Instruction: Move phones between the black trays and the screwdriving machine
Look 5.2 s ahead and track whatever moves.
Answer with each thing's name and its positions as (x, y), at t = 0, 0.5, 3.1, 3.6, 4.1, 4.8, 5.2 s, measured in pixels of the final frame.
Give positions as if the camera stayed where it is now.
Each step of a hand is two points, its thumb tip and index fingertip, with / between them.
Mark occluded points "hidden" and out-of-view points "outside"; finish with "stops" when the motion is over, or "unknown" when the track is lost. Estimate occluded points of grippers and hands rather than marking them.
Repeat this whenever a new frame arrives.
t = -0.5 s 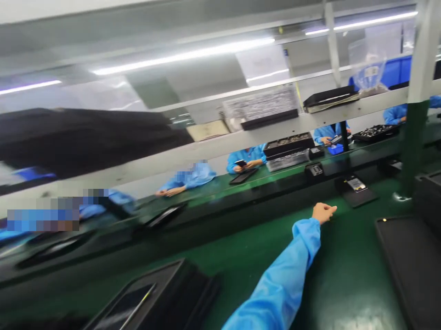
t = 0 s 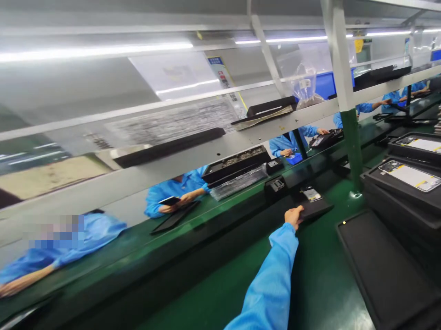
black foam tray: (312, 203) (355, 250) (338, 298) stops
phone with yellow tab: (311, 194) (357, 229) (356, 286) (366, 286) (376, 285) (361, 257) (364, 263)
left hand: (302, 203)/(302, 204) (335, 261)/(323, 240) (349, 253)/(374, 252) unknown

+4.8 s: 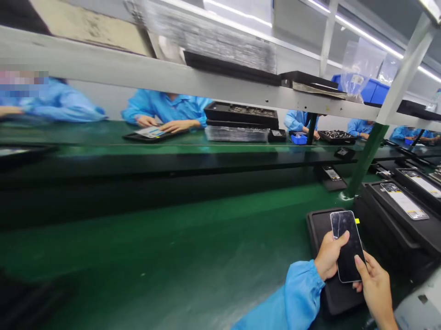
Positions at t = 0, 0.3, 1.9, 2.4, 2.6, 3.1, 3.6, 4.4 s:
phone with yellow tab: (348, 246) (350, 247) hidden hidden hidden (355, 289) (305, 303) (313, 260)
phone with yellow tab: hidden hidden outside outside hidden (393, 298) (328, 303) (286, 273)
left hand: (351, 233)/(349, 234) (360, 251)/(353, 239) unknown

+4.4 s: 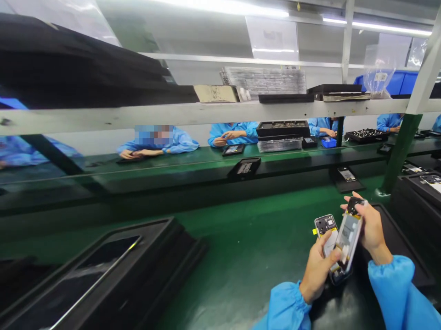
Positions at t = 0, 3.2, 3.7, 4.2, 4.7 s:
black foam tray: (393, 240) (393, 240) (393, 240) (393, 240) (346, 248)
phone with yellow tab: (329, 241) (330, 253) (322, 250) (313, 250) (276, 252)
left hand: (341, 251)/(337, 231) (319, 244)/(321, 236) (308, 239)/(318, 234) (300, 236)/(323, 236) (278, 236)/(280, 234)
right hand: (351, 208)/(347, 196) (384, 290)/(379, 278) (338, 268)/(333, 265) (355, 295)/(354, 271) (329, 309)/(323, 295)

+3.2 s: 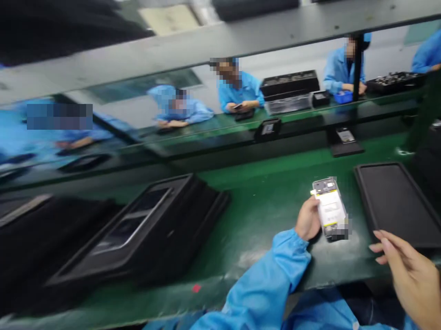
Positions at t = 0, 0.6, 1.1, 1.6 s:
black foam tray: (396, 204) (396, 204) (396, 204) (352, 204)
phone with yellow tab: (331, 209) (324, 206) (315, 205) (273, 205)
left hand: (319, 200)/(323, 193) (308, 195)/(319, 190) (301, 192)/(325, 193) (273, 191)/(277, 189)
right hand: (384, 248)/(381, 235) (337, 223)/(334, 219) (353, 247)/(353, 228) (324, 256)/(320, 244)

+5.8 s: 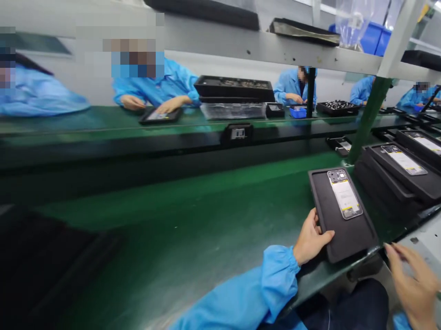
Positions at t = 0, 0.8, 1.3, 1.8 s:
black foam tray: (342, 214) (336, 217) (325, 193) (337, 204)
phone with yellow tab: (345, 193) (350, 188) (372, 198) (402, 213)
left hand: (338, 233)/(327, 209) (328, 223)/(315, 232) (309, 198)/(302, 205) (328, 200)/(317, 209)

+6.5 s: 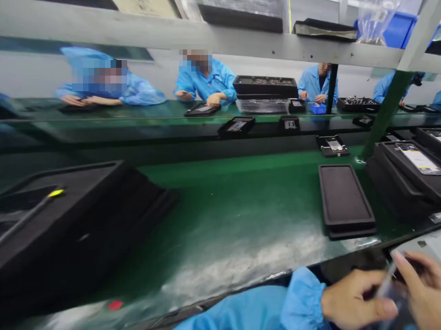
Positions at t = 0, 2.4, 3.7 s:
black foam tray: (345, 195) (342, 195) (149, 233)
phone with yellow tab: (393, 289) (236, 216) (108, 228)
left hand: (389, 296)/(404, 290) (226, 199)/(245, 197) outside/(23, 237)

